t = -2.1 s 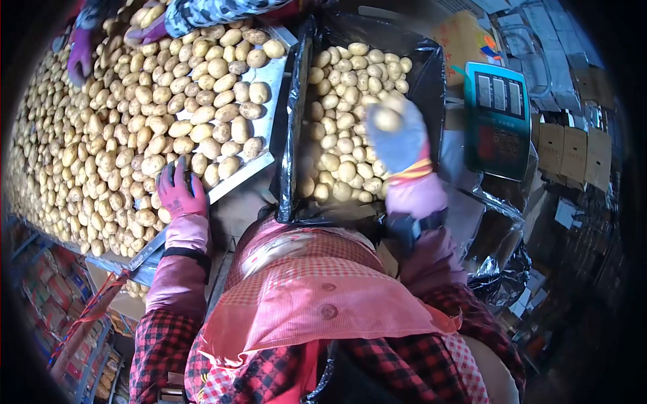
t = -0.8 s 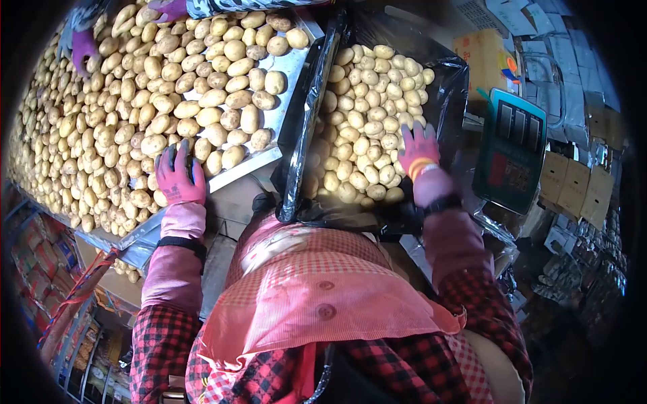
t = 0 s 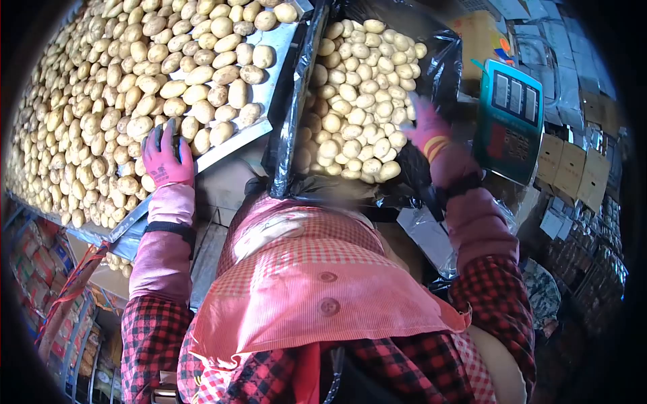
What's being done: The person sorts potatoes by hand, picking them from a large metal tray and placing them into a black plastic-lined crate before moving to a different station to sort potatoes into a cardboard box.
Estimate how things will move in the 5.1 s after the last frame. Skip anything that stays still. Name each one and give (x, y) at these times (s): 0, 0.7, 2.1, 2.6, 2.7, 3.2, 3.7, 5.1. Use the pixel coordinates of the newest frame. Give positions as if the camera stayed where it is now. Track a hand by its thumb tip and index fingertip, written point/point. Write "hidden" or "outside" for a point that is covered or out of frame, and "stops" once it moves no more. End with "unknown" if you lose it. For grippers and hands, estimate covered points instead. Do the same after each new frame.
right hand: (401, 126)/(406, 97) (401, 99)/(409, 83) (394, 175)/(372, 159) (391, 181)/(373, 160) (394, 180)/(374, 160) (391, 172)/(374, 156) (402, 142)/(401, 122) (366, 162)/(362, 152)

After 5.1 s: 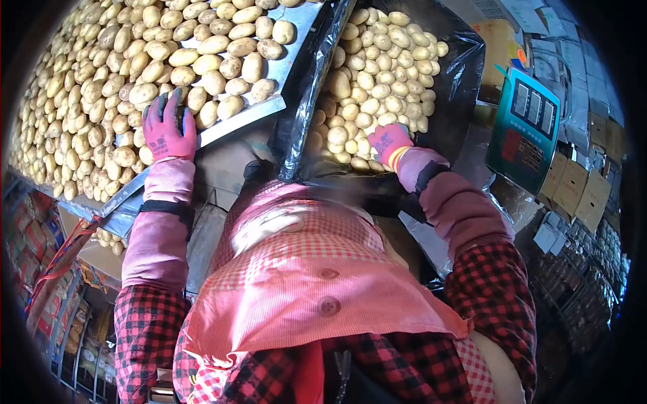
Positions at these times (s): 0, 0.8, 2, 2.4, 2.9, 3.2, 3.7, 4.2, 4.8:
pale oval potato: hidden hidden hidden hidden hidden hidden hidden (411, 93) (177, 139)
left hand: (186, 111)/(178, 90) (187, 111)/(176, 90) (187, 111)/(177, 91) (187, 111)/(176, 91) (185, 111)/(176, 90) (186, 111)/(176, 90) (187, 111)/(176, 90) (187, 112)/(177, 90) (164, 186)/(169, 99)
right hand: (377, 153)/(374, 142) (371, 153)/(363, 134) (372, 144)/(362, 129) (406, 123)/(408, 110) (378, 160)/(373, 136) (389, 172)/(379, 148) (426, 89)/(432, 71) (402, 105)/(416, 80) (217, 163)/(198, 85)

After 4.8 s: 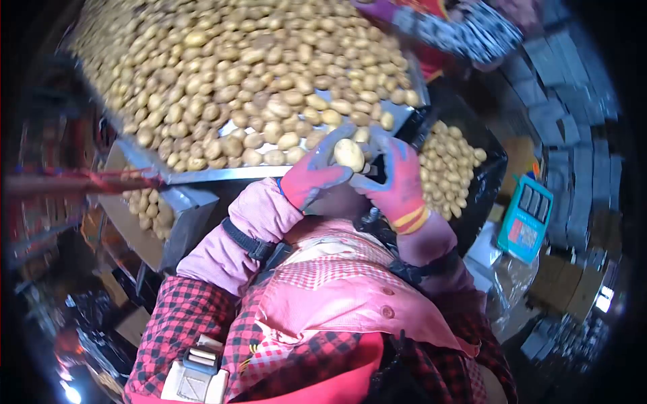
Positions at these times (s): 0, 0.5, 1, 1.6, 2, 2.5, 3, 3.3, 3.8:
pale oval potato: (349, 155) (155, 238) hidden hidden hidden hidden hidden hidden hidden
left hand: (349, 174)/(353, 128) (138, 228)/(147, 222) (102, 257)/(103, 243) (322, 120)/(329, 99) (322, 140)/(325, 116) stops
right hand: (354, 185)/(378, 132) (256, 189)/(251, 168) (245, 198)/(238, 178) (396, 260)/(411, 246) (433, 263)/(447, 254) (466, 240)/(475, 231) (414, 219)/(417, 208) (414, 239)/(424, 227) (409, 224)/(407, 215)

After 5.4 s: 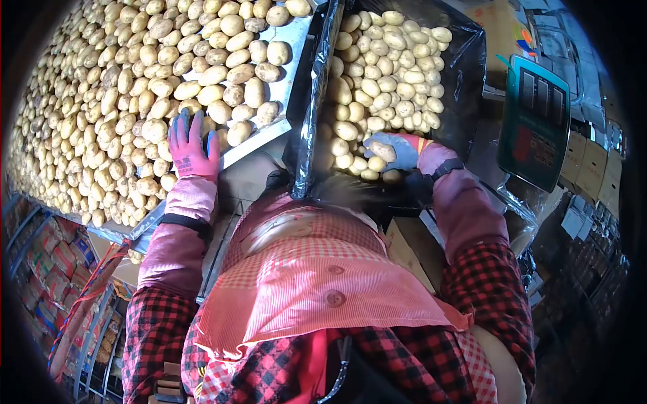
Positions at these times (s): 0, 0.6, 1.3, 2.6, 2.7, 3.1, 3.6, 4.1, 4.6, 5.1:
handful of potatoes: (383, 151) (388, 174) (208, 100) hidden hidden hidden hidden hidden hidden hidden
right hand: (371, 151)/(364, 149) (386, 181)/(375, 175) (376, 60)/(316, 42) (389, 150)/(392, 140) (392, 182)/(391, 164) (391, 177)/(386, 162) (381, 180)/(387, 173) (390, 109)/(374, 93) (346, 71)/(351, 47) (405, 84)/(412, 62)

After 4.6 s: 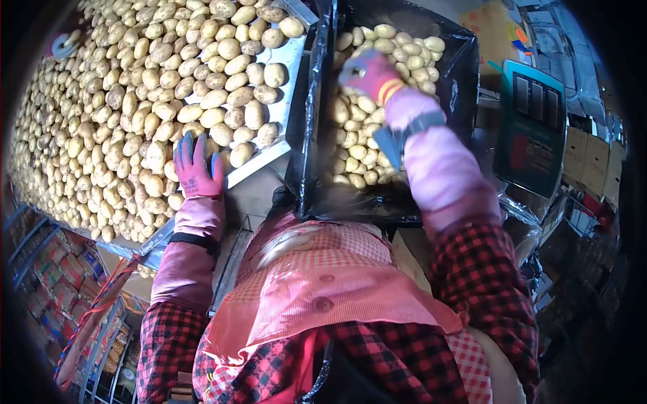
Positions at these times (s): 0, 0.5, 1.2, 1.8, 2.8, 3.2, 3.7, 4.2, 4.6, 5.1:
small round potato: hidden hidden hidden hidden hidden (397, 167) (160, 137) hidden hidden hidden
left hand: (217, 156)/(203, 134) (218, 157)/(203, 135) (215, 157)/(201, 135) (216, 157)/(201, 137) (213, 164)/(197, 143) (151, 229)/(134, 217) (148, 244)/(147, 243) (148, 248)/(154, 252) (147, 245)/(147, 237) (138, 249)/(135, 235)
right hand: (341, 89)/(346, 64) (400, 98)/(406, 76) (351, 190)/(339, 178) (364, 181)/(383, 141) (338, 158)/(348, 142) (372, 159)/(375, 145) (182, 132)/(177, 131) (211, 179)/(211, 177) (200, 168)/(198, 154) (150, 133)/(148, 106)

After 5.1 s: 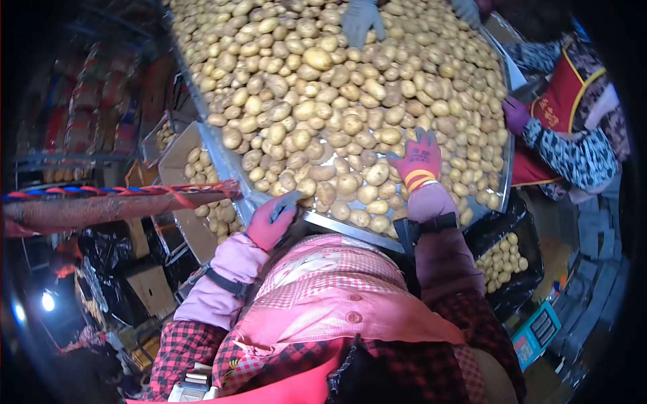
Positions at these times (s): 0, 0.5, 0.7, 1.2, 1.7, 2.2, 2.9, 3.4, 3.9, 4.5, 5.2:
large yellow potato: (317, 59) (317, 59) (317, 59) (317, 59) (317, 59) (317, 59) (317, 59) (334, 45) (351, 107) (223, 268) hidden
round tan potato: (306, 188) (303, 198) (278, 208) (206, 220) hidden hidden hidden hidden hidden hidden hidden
left hand: (293, 211)/(297, 195) (300, 199)/(317, 179) (273, 209)/(284, 190) (210, 223)/(210, 215) (227, 224)/(245, 217) (267, 193)/(288, 189) (299, 146)/(306, 132) (324, 76)/(339, 50) (336, 92)/(356, 82) (225, 276)/(233, 255) (191, 229)/(210, 228)
right hand: (391, 156)/(409, 140) (345, 188)/(355, 160) (337, 193)/(344, 170) (309, 231)/(313, 211) (316, 244)/(327, 226) (339, 245)/(355, 227) (365, 226)/(373, 212) (402, 234)/(413, 219) (384, 223)/(393, 207) (293, 241)/(294, 223) (317, 256)/(325, 240)

